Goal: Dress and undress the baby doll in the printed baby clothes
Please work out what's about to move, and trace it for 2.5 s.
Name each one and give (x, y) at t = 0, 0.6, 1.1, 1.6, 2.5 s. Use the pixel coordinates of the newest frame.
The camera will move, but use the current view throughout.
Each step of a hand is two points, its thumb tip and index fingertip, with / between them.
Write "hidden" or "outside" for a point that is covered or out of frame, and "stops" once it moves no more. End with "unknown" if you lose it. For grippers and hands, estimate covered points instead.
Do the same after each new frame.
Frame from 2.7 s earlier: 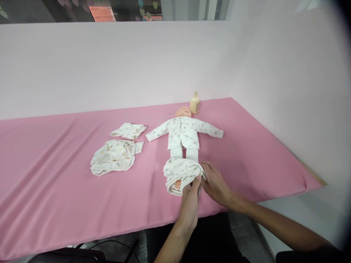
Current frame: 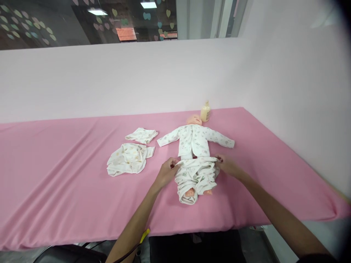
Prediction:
left hand: (181, 163)/(179, 165) (178, 134)/(182, 134) (181, 130)/(184, 129) (177, 129)/(183, 132) (176, 129)/(184, 129)
right hand: (215, 162)/(214, 163) (191, 150)/(193, 155) (189, 143)/(184, 141) (182, 140)/(182, 138) (182, 130)/(184, 132)

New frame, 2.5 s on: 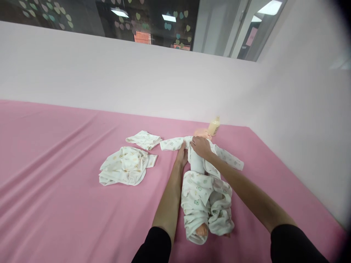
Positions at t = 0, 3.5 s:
white printed baby pants: (206, 203) (206, 190)

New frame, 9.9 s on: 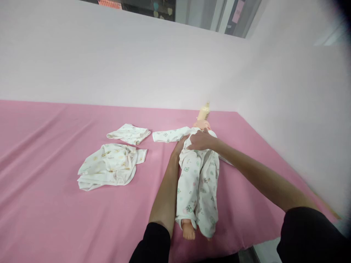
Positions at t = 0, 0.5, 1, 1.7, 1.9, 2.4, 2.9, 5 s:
white printed baby pants: (198, 186) (197, 186) (197, 188) (196, 190) (196, 187) (195, 185) (194, 183) (189, 179)
white printed long-sleeved baby top: (199, 135) (198, 135) (199, 137) (199, 141) (200, 141) (203, 141) (201, 141) (201, 139)
right hand: (188, 149)/(195, 148) (191, 134)/(192, 138) (190, 136)/(193, 137) (193, 144)/(191, 146) (185, 148)/(183, 149) unknown

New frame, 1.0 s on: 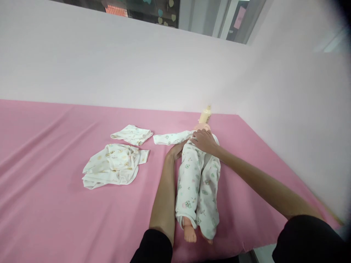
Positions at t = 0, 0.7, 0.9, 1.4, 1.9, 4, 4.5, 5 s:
white printed baby pants: (199, 188) (197, 191) (197, 188) (196, 186) (195, 184) (190, 179) (192, 181) (193, 186)
baby doll: (200, 156) (201, 157) (201, 157) (201, 157) (201, 157) (206, 154) (210, 156) (207, 163)
left hand: (191, 138)/(194, 143) (184, 134)/(182, 137) (184, 136)/(182, 137) (187, 138)/(182, 142) (189, 146)/(181, 146) unknown
right hand: (192, 137)/(194, 139) (195, 145)/(193, 147) (187, 149)/(185, 150) unknown

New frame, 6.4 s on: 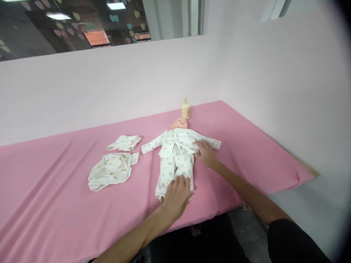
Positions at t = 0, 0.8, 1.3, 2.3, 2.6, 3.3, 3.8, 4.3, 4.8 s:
white printed baby pants: (176, 172) (175, 175) (172, 180) (179, 175) (178, 175) (179, 180) stops
left hand: (191, 191)/(187, 185) (174, 185)/(168, 188) (164, 157)/(159, 155) (168, 137)/(176, 139) (163, 139)/(171, 140) (162, 149)/(159, 144) (168, 154)/(169, 155) (171, 158)/(172, 159) (169, 143)/(167, 147)
right hand: (198, 151)/(193, 144) (198, 148)/(199, 153) (197, 161)/(196, 162) (189, 142)/(190, 137) (185, 142)/(185, 136) (192, 148)/(184, 140) (180, 155)/(181, 159) (180, 158)/(180, 163) (177, 137)/(178, 141)

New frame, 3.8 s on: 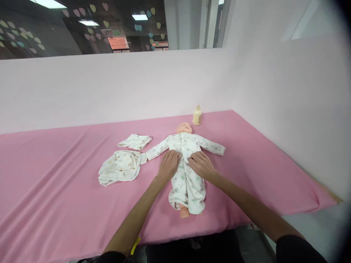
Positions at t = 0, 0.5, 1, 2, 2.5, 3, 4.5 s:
left hand: (180, 158)/(179, 159) (182, 162)/(182, 163) (182, 147)/(180, 150) (170, 212)/(178, 197) (176, 149)/(179, 149) (179, 139)/(183, 137) (177, 135)/(180, 135)
right hand: (191, 160)/(191, 164) (190, 163)/(190, 168) (191, 142)/(191, 146) (185, 162)/(183, 163) (181, 135)/(184, 132) (175, 135)/(178, 132) (182, 137)/(183, 139)

